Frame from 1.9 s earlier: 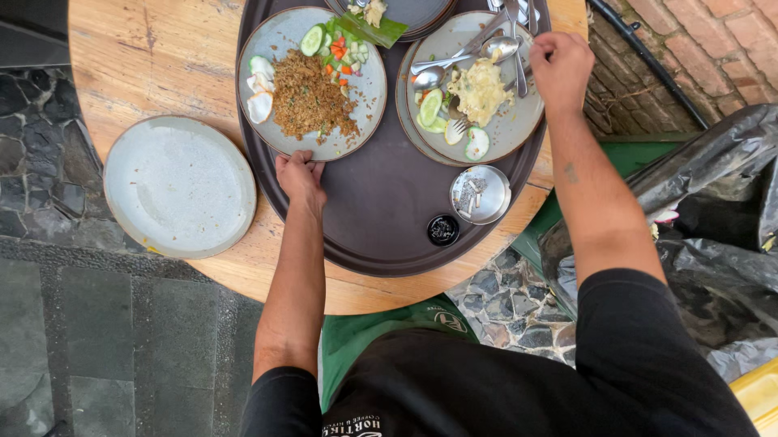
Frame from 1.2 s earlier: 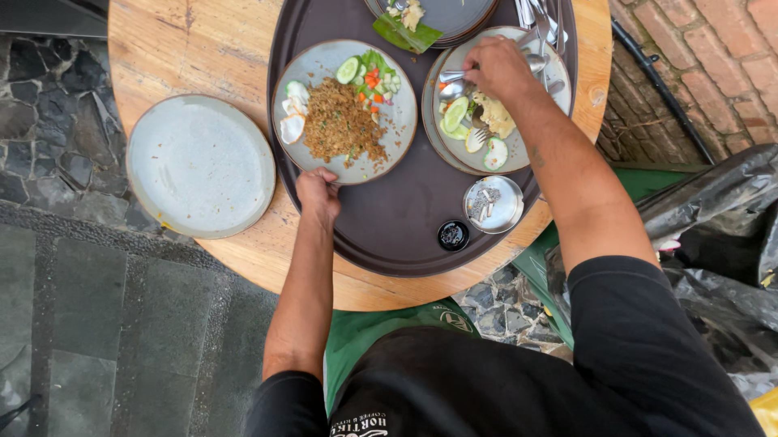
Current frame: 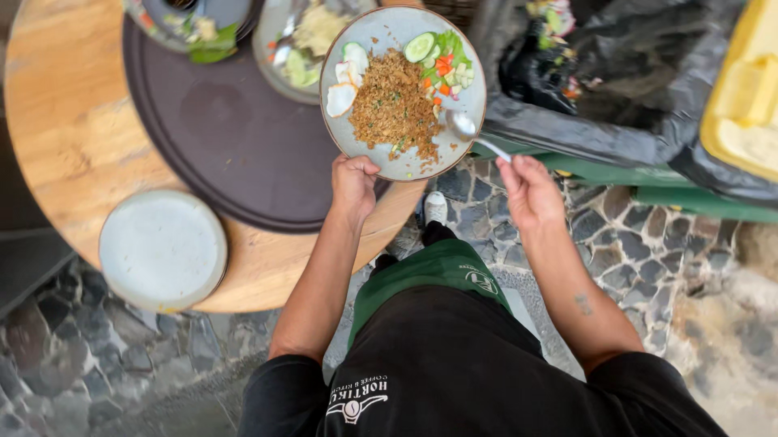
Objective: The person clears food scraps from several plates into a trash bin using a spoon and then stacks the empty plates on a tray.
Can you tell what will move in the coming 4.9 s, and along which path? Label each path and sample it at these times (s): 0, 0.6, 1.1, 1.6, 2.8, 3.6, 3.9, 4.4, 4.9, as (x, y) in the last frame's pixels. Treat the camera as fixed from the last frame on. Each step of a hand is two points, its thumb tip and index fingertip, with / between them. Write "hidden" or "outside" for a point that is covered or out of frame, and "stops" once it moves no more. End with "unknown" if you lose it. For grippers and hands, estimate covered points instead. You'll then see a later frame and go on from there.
grey ceramic plate (fried rice): (402, 93) (606, 73) (601, 66) (596, 48) (601, 49) (605, 47) (592, 49) (594, 41) (583, 39)
metal spoon: (481, 140) (597, 137) (649, 89) (593, 115) (643, 79) (563, 70) (624, 86) (597, 108) (574, 137)
left hand: (372, 169)/(371, 147) (556, 135)/(558, 117) (563, 127)/(565, 108) (559, 117)/(562, 96) (557, 115)/(561, 96) (565, 113)/(570, 93) (556, 113)/(562, 93) (554, 108)/(558, 91) (548, 102)/(552, 86)
right hand: (520, 159)/(522, 158) (644, 157)/(637, 149) (679, 95)/(670, 98) (627, 130)/(619, 123) (661, 97)/(651, 94) (606, 100)/(599, 93) (645, 95)/(635, 90) (642, 132)/(634, 125) (627, 159)/(614, 153)

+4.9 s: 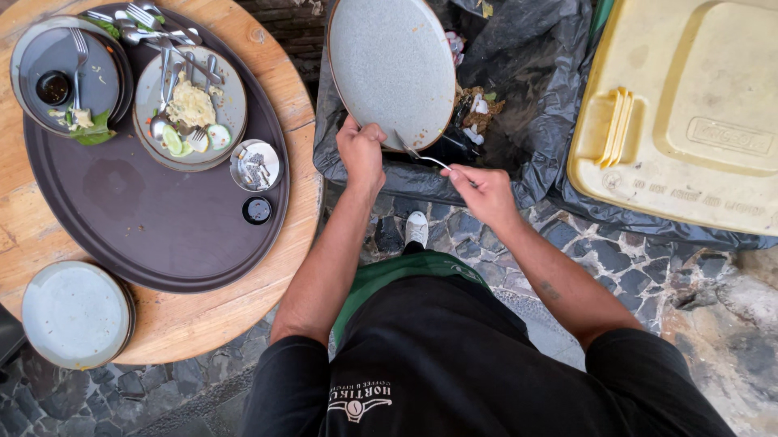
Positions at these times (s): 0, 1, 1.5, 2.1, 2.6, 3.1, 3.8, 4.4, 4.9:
grey ceramic plate (fried rice): (391, 70) (410, 75) (397, 71) (391, 71) (266, 195) (168, 312) (146, 298) (140, 306) (140, 306)
metal spoon: (422, 157) (451, 94) (476, 104) (499, 102) (358, 156) (136, 299) (128, 281) (150, 287) (216, 147)
left hand: (378, 130)/(378, 116) (389, 143)/(391, 125) (382, 136)/(381, 120) (378, 140)/(375, 119) (259, 274)/(250, 257) (188, 356)/(183, 349) (157, 340)/(175, 341) (158, 356)/(174, 349) (237, 213)/(240, 206)
right hand: (457, 174)/(451, 169) (476, 109)/(474, 105) (490, 126)/(488, 123) (517, 117)/(510, 125) (398, 168)/(400, 186) (177, 301)/(191, 299) (165, 288)/(169, 286) (192, 278)/(207, 285) (262, 165)/(263, 169)

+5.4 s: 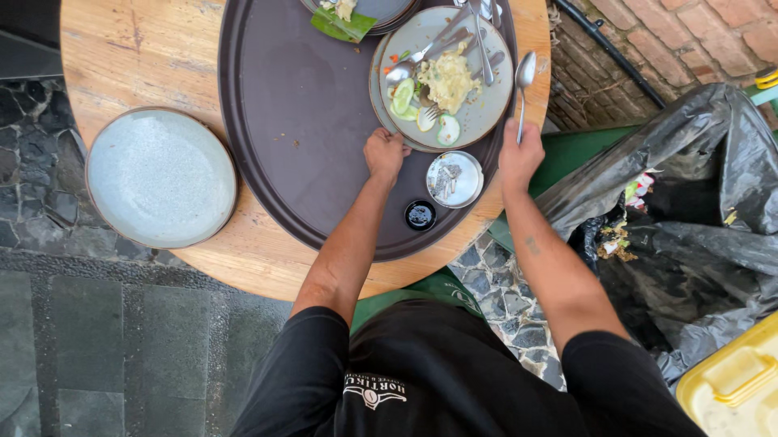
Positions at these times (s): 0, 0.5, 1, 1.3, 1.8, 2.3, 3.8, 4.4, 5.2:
grey ceramic plate (pasta and cucumber): (445, 78) (441, 66) (437, 74) (413, 76) (406, 70) (407, 76) (415, 79) (419, 87) (551, 228)
metal spoon: (523, 95) outside outside outside outside outside hidden hidden hidden
metal fork: (481, 46) (474, 19) outside outside outside hidden hidden hidden hidden
metal spoon and fork pair: (428, 51) (428, 51) (428, 51) (428, 51) (428, 51) (403, 52) outside (485, 25) hidden
metal spoon and fork pair: (444, 101) (444, 101) (444, 101) (444, 101) (444, 101) (444, 101) (444, 101) (444, 101) (563, 245)
left hand: (397, 133)/(399, 135) (396, 124)/(395, 131) (385, 129)/(385, 135) (350, 113)/(346, 115) (357, 113)/(347, 102) (357, 112)/(350, 106) (361, 117)/(353, 111) (363, 117)/(356, 107) (480, 225)/(487, 185)
right hand: (513, 122)/(515, 134) (472, 34)/(492, 30) (480, 28)/(493, 24) outside (467, 25)/(470, 2) (420, 59)/(420, 47) (482, 20)/(488, 5) (484, 82)/(487, 74) (572, 263)/(595, 226)

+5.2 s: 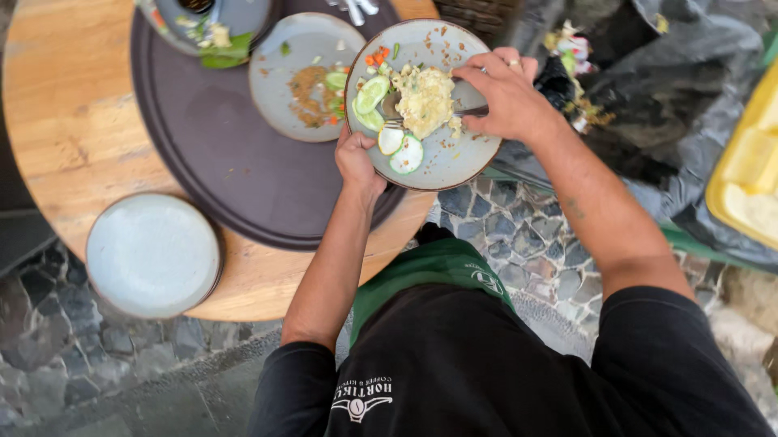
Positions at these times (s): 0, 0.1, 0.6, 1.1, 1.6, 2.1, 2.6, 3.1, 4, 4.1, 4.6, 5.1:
grey ceramic plate (pasta and cucumber): (424, 104) (470, 113) (579, 105) (581, 82) (600, 82) (611, 67) (617, 58) (613, 39) (616, 42) (616, 40) stops
metal spoon and fork pair: (447, 113) (490, 118) (592, 110) (570, 145) (553, 109) (608, 101) (575, 114) (557, 125) (637, 92) (592, 98) (615, 106) (603, 107)
left hand: (369, 140)/(363, 105) (411, 137)/(408, 102) (518, 118)/(519, 91) (535, 91)/(534, 71) (558, 91)/(562, 60) (568, 90)/(576, 38) (570, 82)/(576, 32) (565, 66)/(569, 13) (570, 75)/(573, 22) (571, 71)/(575, 19) (572, 71)/(576, 16) (568, 63)/(572, 11)
right hand: (468, 125)/(458, 77) (516, 124)/(515, 90) (638, 132)/(644, 101) (633, 168)/(627, 154) (601, 138)/(598, 122) (627, 124)/(625, 110) (602, 146)/(604, 128) (614, 156)/(619, 140) (650, 122)/(647, 114) (621, 136)/(619, 121) (631, 138)/(624, 129) (632, 132)/(633, 119)

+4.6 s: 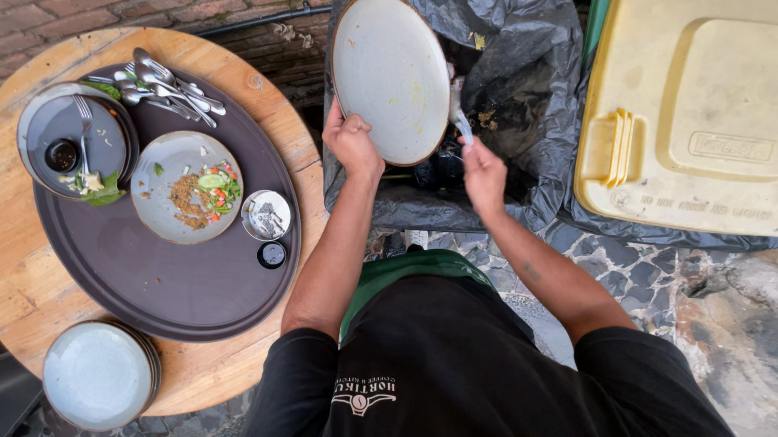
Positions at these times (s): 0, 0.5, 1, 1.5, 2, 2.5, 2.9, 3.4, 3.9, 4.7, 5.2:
grey ceramic plate (pasta and cucumber): (390, 80) (389, 81) (403, 95) (391, 105) (199, 258) (100, 406) (90, 416) (80, 400) (102, 404) stops
grey ceramic plate (rice and salad scraps): (186, 188) (186, 188) (186, 188) (186, 188) (186, 188) (186, 188) (186, 188) (186, 188) (186, 188) (230, 222) (344, 145)
metal spoon and fork pair: (461, 119) (438, 128) (392, 104) (444, 70) (340, 145) (139, 330) (122, 334) (116, 318) (208, 264) (342, 241) (364, 221)
left hand: (364, 124)/(347, 81) (361, 118)/(343, 78) (372, 128)/(365, 91) (376, 138)/(362, 100) (212, 317)/(204, 297) (163, 421)/(158, 407) (151, 424)/(151, 422) (138, 411)/(158, 412) (205, 287)/(207, 279) (238, 275)/(223, 260) (343, 212)/(329, 188)
right hand: (465, 149)/(461, 141) (448, 150)/(447, 137) (421, 135)/(419, 119) (461, 111)/(453, 103) (359, 175)/(360, 187) (160, 351)/(175, 340) (145, 359)/(150, 352) (133, 344)/(140, 335) (214, 289)/(226, 294) (343, 270)/(352, 278) (403, 242)/(391, 220)

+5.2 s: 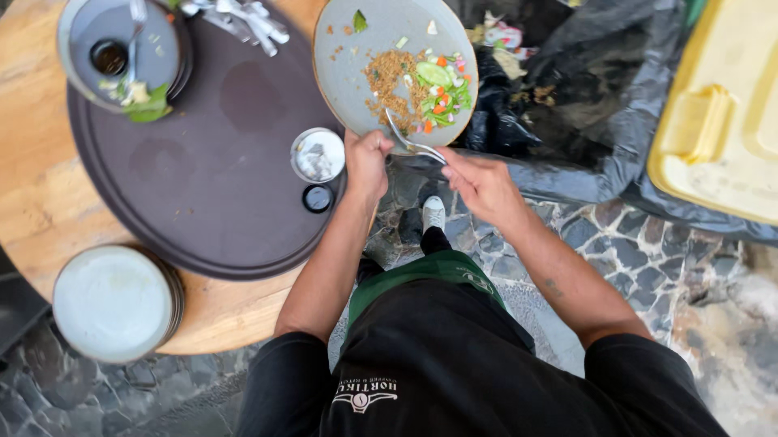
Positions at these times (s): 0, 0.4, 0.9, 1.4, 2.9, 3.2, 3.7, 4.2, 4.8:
grey ceramic plate (rice and salad scraps): (395, 70) (462, 54) (476, 64) (458, 53) (446, 57) (447, 48) (476, 84) (468, 70) (475, 81)
metal spoon and fork pair: (411, 143) (553, 81) (506, 80) (476, 104) (519, 95) (490, 119) (486, 55) (517, 76) (541, 38)
left hand: (384, 138)/(373, 111) (435, 108)/(436, 79) (445, 117)/(446, 82) (428, 74)/(427, 74) (412, 79)/(412, 77) (415, 74)/(415, 81) (429, 80)/(433, 86) (435, 77)/(432, 91) (433, 82)/(432, 95)
right hand: (446, 171)/(438, 146) (552, 106)/(554, 91) (515, 103)/(514, 90) (490, 133)/(490, 118) (524, 110)/(522, 105) (505, 138)/(503, 130) (499, 80)/(496, 70) (513, 97)/(513, 90) (541, 58)/(536, 49)

